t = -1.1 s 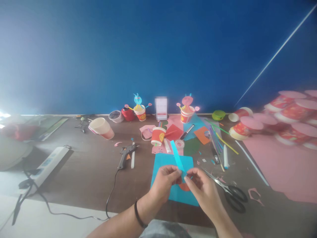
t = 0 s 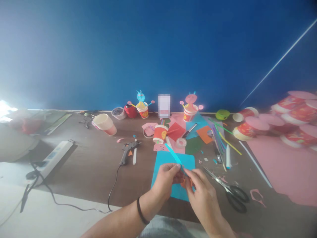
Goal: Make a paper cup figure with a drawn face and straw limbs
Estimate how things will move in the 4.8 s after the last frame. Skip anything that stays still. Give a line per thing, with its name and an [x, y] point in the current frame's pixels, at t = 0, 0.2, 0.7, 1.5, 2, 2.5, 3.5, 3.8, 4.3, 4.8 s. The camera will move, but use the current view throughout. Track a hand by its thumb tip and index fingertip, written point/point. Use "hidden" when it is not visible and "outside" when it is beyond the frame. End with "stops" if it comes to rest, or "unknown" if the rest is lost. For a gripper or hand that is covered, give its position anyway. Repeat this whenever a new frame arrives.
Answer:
light blue paper strip: [176, 158] [175, 159] [179, 157] [181, 156] [181, 160] [184, 150] [189, 155] [191, 155] [193, 156] [191, 158]
left hand: [182, 164]/[183, 172] [184, 165]/[184, 172] [186, 165]/[186, 172] [188, 165]/[188, 170] [189, 164]/[186, 173] [190, 167]/[188, 172] [183, 170]/[185, 173] [184, 171]/[185, 175] stops
right hand: [188, 178]/[183, 171] [188, 178]/[182, 171] [192, 175]/[189, 184] [187, 173]/[186, 184] [188, 171]/[185, 181] [188, 169]/[187, 178] [187, 166]/[187, 169] [187, 165]/[188, 171] [186, 167]/[189, 175] [185, 168]/[188, 177]

